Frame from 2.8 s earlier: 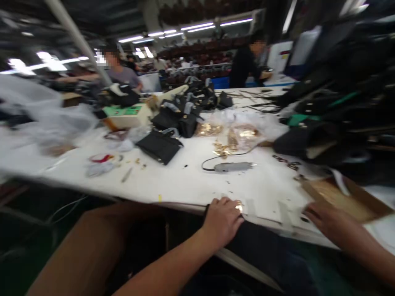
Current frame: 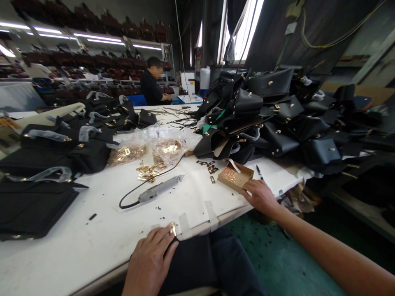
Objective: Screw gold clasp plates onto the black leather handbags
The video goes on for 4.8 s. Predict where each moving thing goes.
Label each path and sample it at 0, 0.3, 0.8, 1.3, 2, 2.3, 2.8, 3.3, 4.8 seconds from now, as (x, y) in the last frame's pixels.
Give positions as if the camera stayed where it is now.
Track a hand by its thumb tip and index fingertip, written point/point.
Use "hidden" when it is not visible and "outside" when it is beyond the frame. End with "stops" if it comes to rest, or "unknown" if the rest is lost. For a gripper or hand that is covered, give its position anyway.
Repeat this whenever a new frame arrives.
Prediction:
grey electric screwdriver: (159, 189) (159, 189) (159, 189) (159, 189) (159, 189) (156, 194) (197, 152) (222, 165) (178, 197)
black leather handbag: (188, 265) (188, 265) (188, 263) (187, 269) (185, 273) (186, 270) (185, 270) (187, 271) (184, 281)
right hand: (243, 189)/(242, 190) (234, 201)/(227, 195) (237, 184)/(235, 184) unknown

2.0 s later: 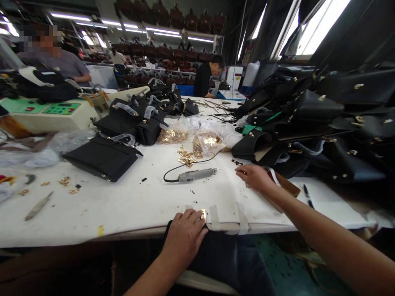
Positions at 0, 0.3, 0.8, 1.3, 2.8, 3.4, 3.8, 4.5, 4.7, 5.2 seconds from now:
grey electric screwdriver: (196, 175) (194, 177) (250, 149) (271, 170) (225, 187) (226, 188) stops
black leather handbag: (213, 257) (213, 254) (212, 254) (215, 256) (212, 263) stops
left hand: (203, 229)/(207, 223) (204, 231)/(207, 224) (203, 228)/(208, 221) (205, 229)/(209, 219) (211, 231)/(208, 223) stops
right hand: (237, 174)/(234, 174) (199, 180)/(195, 173) (249, 147)/(243, 151) (257, 166)/(258, 173) (216, 182)/(219, 191) (216, 183)/(219, 192) stops

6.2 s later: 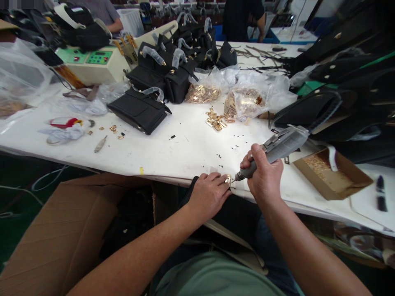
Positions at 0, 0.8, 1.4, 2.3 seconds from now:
grey electric screwdriver: (272, 152) (260, 154) (254, 155) (241, 159)
right hand: (254, 145)/(255, 157) (238, 152)/(239, 163) (231, 154)/(235, 169) (220, 166)/(228, 174)

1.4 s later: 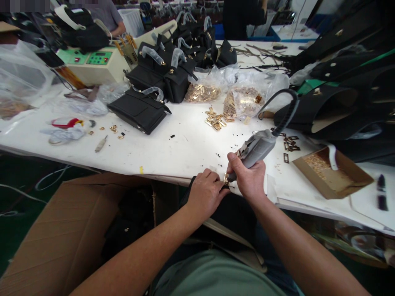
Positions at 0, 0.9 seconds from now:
grey electric screwdriver: (252, 154) (239, 157)
right hand: (229, 153)/(232, 167) (218, 165)/(226, 173)

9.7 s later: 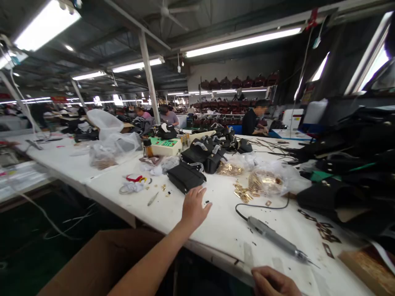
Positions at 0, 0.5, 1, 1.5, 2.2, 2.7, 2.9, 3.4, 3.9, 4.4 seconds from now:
black leather handbag: (186, 177) (184, 173) (181, 188) outside outside outside outside outside (268, 257) (265, 258)
gold clasp plate: hidden hidden hidden hidden hidden hidden hidden hidden (251, 193) (259, 201)
left hand: (210, 202)/(206, 189) (197, 180)/(198, 176) (178, 163)/(174, 162) (242, 262)/(238, 254) (284, 278)/(282, 275) (282, 273)/(282, 275) (283, 275)/(282, 277) (280, 268)/(274, 277) (266, 247)/(266, 246) (262, 242)/(263, 239)

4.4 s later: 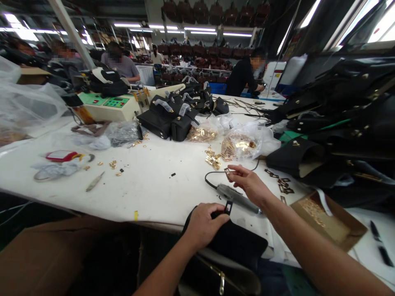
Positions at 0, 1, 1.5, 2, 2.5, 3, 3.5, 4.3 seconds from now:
black leather handbag: (228, 251) (238, 272) (236, 269) (235, 272) (233, 272) (233, 272) stops
gold clasp plate: (228, 172) (236, 212) (234, 209) (232, 214) (233, 216) (236, 214) (235, 209) (235, 209)
left hand: (227, 217)/(229, 213) (233, 228)/(233, 224) (233, 227)/(234, 226) (231, 222)/(232, 220) (232, 222)/(234, 217) (234, 214)/(238, 209) (235, 213)/(239, 207) (235, 215)/(237, 210)
right hand: (230, 175)/(228, 167) (244, 218)/(238, 214) (245, 215)/(238, 212) (235, 214)/(232, 192) (236, 214)/(232, 208) (239, 214)/(237, 211) stops

